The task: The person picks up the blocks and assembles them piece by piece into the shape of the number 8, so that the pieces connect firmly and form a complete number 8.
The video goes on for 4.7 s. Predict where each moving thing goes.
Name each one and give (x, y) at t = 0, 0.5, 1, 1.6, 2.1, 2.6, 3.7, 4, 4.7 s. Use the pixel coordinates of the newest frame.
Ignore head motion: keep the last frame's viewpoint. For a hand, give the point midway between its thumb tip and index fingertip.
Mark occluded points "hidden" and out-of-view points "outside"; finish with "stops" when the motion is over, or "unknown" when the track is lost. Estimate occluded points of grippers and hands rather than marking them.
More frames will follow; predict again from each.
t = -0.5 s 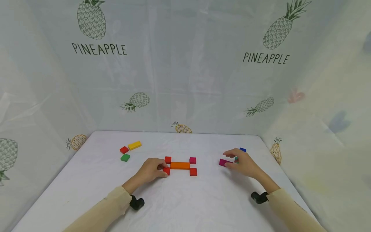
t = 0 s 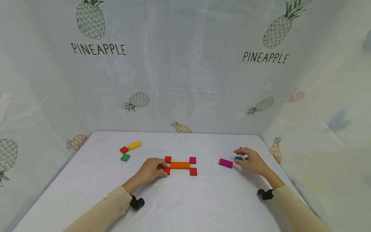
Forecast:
teal square block: (239, 159) (239, 159) (239, 159) (239, 159) (235, 158) (222, 163) (202, 174) (196, 178) (193, 180)
right hand: (237, 159) (241, 161) (241, 162) (241, 162) (237, 161) (223, 166) (202, 178) (195, 182) (192, 185)

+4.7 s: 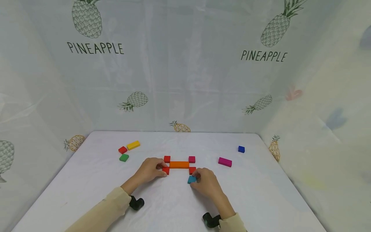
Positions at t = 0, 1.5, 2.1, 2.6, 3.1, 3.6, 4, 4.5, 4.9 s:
left hand: (167, 174) (167, 174) (167, 174) (167, 174) (155, 168) (135, 158) (128, 159) (125, 161) (123, 161)

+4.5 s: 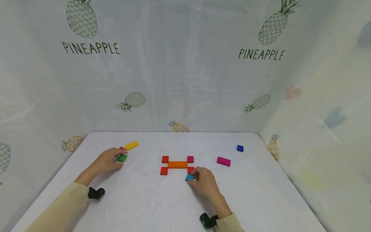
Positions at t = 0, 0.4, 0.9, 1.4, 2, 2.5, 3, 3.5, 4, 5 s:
green square block: (122, 158) (122, 158) (121, 160) (122, 162) (130, 166) (140, 169) (151, 176) (161, 179) (165, 179) (165, 178)
left hand: (123, 161) (121, 162) (120, 163) (121, 165) (129, 169) (139, 174) (151, 180) (161, 183) (166, 184) (167, 183)

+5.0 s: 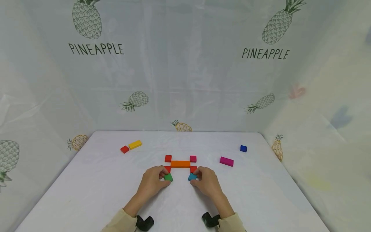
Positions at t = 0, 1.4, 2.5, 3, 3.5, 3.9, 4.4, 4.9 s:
right hand: (193, 182) (193, 182) (193, 181) (208, 169) (224, 161) (227, 162) (227, 163) (224, 163)

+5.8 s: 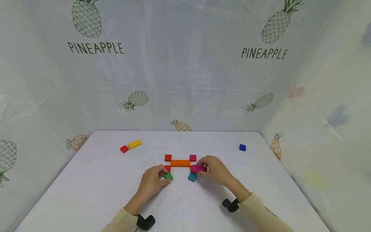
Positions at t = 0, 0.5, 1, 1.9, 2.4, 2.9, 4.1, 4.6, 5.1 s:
long magenta block: (198, 169) (187, 177) (183, 179) (180, 181) stops
right hand: (198, 172) (186, 180) (180, 183) (177, 185) stops

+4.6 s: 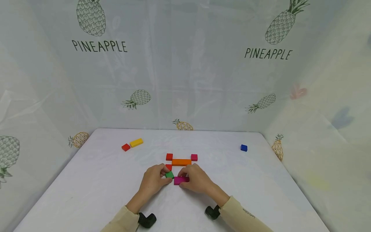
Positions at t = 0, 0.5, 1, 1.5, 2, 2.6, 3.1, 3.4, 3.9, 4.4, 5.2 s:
dark blue square block: (244, 148) (244, 148) (244, 148) (244, 148) (244, 148) (244, 148) (244, 147) (244, 147) (233, 146) (214, 146) (195, 148)
right hand: (179, 184) (179, 184) (192, 167) (226, 151) (244, 147) (246, 150) (246, 150) (246, 150) (235, 148) (215, 148) (195, 150)

